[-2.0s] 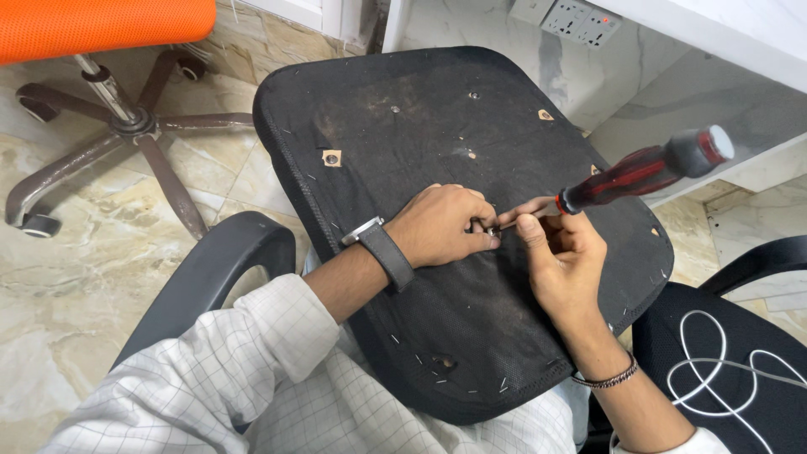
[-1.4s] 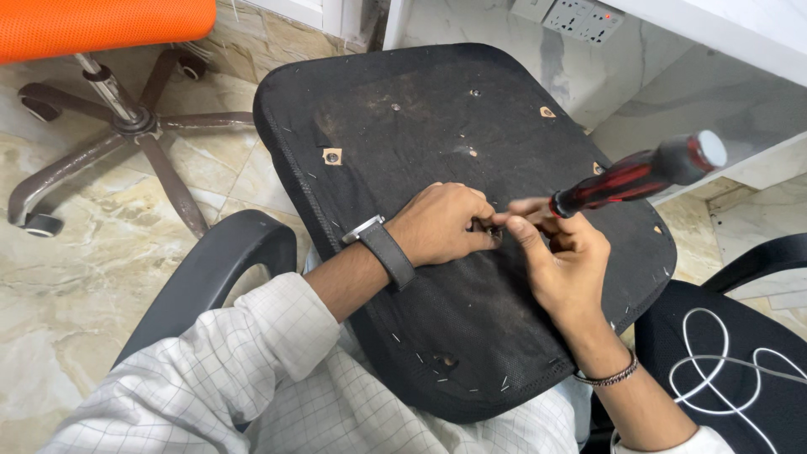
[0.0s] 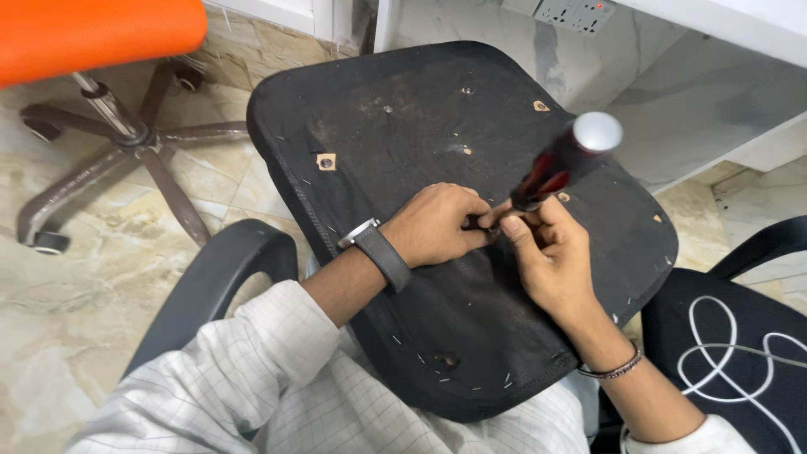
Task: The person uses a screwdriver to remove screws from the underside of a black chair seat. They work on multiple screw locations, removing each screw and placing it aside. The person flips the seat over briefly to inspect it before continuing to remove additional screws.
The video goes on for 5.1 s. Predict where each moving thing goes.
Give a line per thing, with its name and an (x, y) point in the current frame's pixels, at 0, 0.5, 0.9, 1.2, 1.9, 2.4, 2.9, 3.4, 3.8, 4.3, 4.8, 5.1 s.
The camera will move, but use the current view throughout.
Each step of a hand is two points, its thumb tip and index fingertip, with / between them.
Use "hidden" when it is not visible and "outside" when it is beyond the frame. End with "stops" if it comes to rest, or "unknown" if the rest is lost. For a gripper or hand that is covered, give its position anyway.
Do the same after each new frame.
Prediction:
red and black screwdriver: (545, 177) (594, 173) (591, 181) (589, 171) (582, 180) (589, 186) (594, 181) (600, 167) (601, 178) (645, 168) (573, 179) (565, 174)
small metal screw: (489, 233) (487, 234) (486, 234) (485, 235) (485, 233) (485, 236) (484, 234) (487, 233) (487, 235) (492, 205) (460, 145) (455, 139)
left hand: (491, 237)/(482, 227) (490, 244)/(471, 238) (491, 244)/(482, 234) (490, 246)/(476, 233) (490, 243)/(481, 230) (492, 243)/(473, 236) (494, 241)/(476, 232) (492, 244)/(486, 231) (491, 245)/(487, 230) (496, 216)/(488, 212) (474, 150)/(467, 152) (468, 146)/(462, 150)
right hand: (509, 219)/(503, 211) (513, 215)/(508, 209) (511, 218)/(515, 232) (512, 218)/(500, 222) (507, 222)/(500, 216) (505, 221)/(506, 223) (510, 224)/(502, 218) (522, 213)/(510, 212) (516, 215)/(523, 227) (557, 199)/(548, 200) (501, 217)/(498, 217) (512, 210)/(493, 204)

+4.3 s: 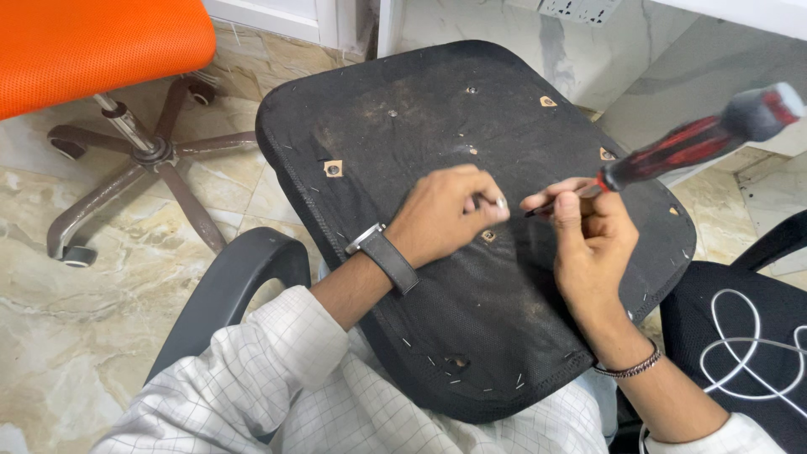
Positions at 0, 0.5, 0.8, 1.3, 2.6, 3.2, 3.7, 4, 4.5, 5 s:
red and black screwdriver: (656, 158) (582, 171) (573, 167) (576, 180) (574, 174) (575, 161) (581, 164) (572, 139) (643, 159) (674, 193)
black chair seat: (467, 222) (467, 222) (467, 222) (467, 222) (467, 222) (467, 222) (467, 222) (467, 222) (477, 228) (486, 210)
small metal screw: (501, 202) (464, 143) (459, 137) (462, 139) (493, 180) (487, 193) (489, 200) (490, 217) (464, 269) (412, 188)
left hand: (504, 212)/(497, 209) (479, 148)/(472, 149) (473, 144)/(468, 148) (476, 146)/(471, 147) (503, 191)/(495, 188) (499, 205)/(487, 203) (504, 209)/(492, 209) (504, 229)/(484, 229) (481, 280)/(456, 270) (424, 195)/(411, 185)
right hand: (566, 193)/(556, 194) (510, 214)/(507, 213) (520, 206)/(501, 200) (508, 218)/(507, 219) (500, 223)/(506, 220) (511, 214)/(501, 209) (516, 206)/(504, 208) (572, 179)/(566, 205) (652, 175)/(657, 184) (674, 208)/(682, 223)

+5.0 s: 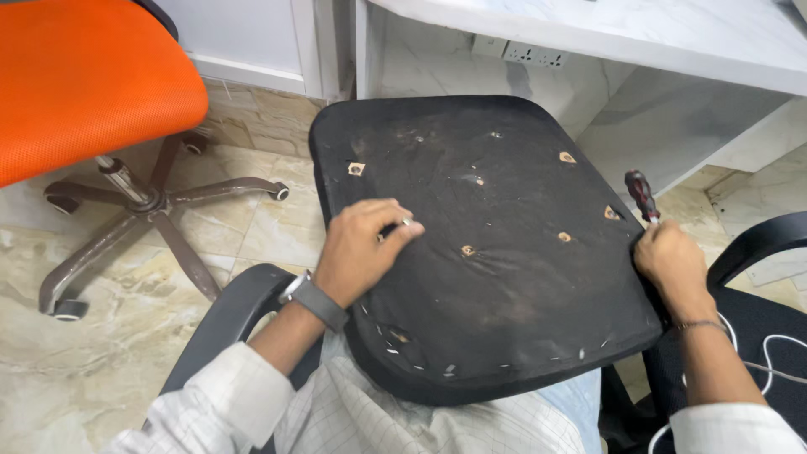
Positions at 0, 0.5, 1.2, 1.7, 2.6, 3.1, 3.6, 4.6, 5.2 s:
red and black screwdriver: (649, 212) (648, 269) (599, 289) (616, 285) (615, 199) (622, 199) (608, 187) (590, 203) (588, 192)
black chair seat: (477, 237) (465, 233) (449, 244) stops
small metal screw: (407, 222) (361, 151) (527, 274) (521, 251) (516, 253) (519, 253) (517, 253) (509, 260) (510, 260)
left hand: (419, 227)/(407, 219) (371, 158)/(360, 156) (524, 286)/(516, 277) (518, 262)/(505, 255) (517, 265)/(504, 259) (519, 264)/(504, 262) (517, 263)/(504, 258) (515, 272)/(498, 264) (515, 270)/(502, 264)
right hand: (651, 225)/(660, 239) (643, 291)/(663, 302) (604, 321)/(615, 335) (625, 308)/(618, 326) (546, 224)/(543, 224) (560, 221)/(557, 221) (554, 219)/(553, 224) (531, 242)/(527, 241) (535, 237)/(535, 234)

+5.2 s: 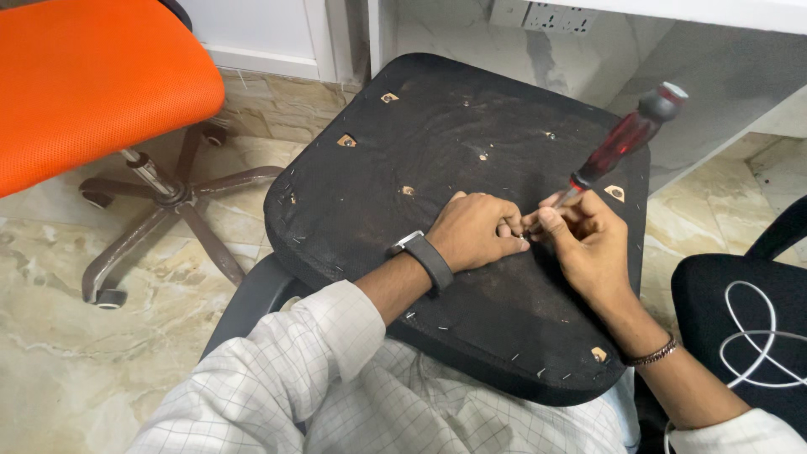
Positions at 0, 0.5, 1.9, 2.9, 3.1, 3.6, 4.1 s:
red and black screwdriver: (603, 160) (618, 173) (608, 167) (615, 166) (609, 162) stops

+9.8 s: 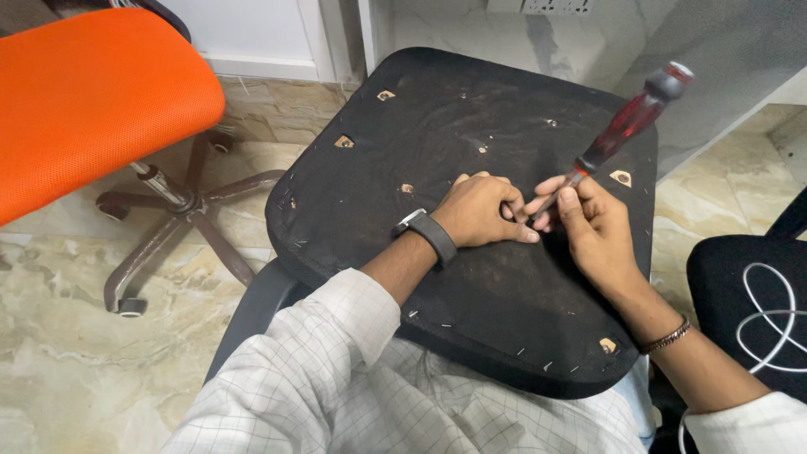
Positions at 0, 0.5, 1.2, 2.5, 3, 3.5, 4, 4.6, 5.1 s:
left hand: (534, 242)/(512, 227) (534, 242)/(511, 227) (533, 242)/(514, 229) (535, 246)/(511, 229) (534, 242)/(514, 226) (533, 242)/(514, 227) (533, 241)/(518, 226) (533, 244)/(514, 213) (537, 243)/(512, 181)
right hand: (564, 190)/(543, 191) (561, 193)/(538, 189) (550, 198)/(546, 204) (551, 198)/(538, 195) (548, 199)/(542, 198) (549, 197)/(537, 195) (546, 196)/(540, 195) (556, 192)/(539, 190) (559, 192)/(541, 190)

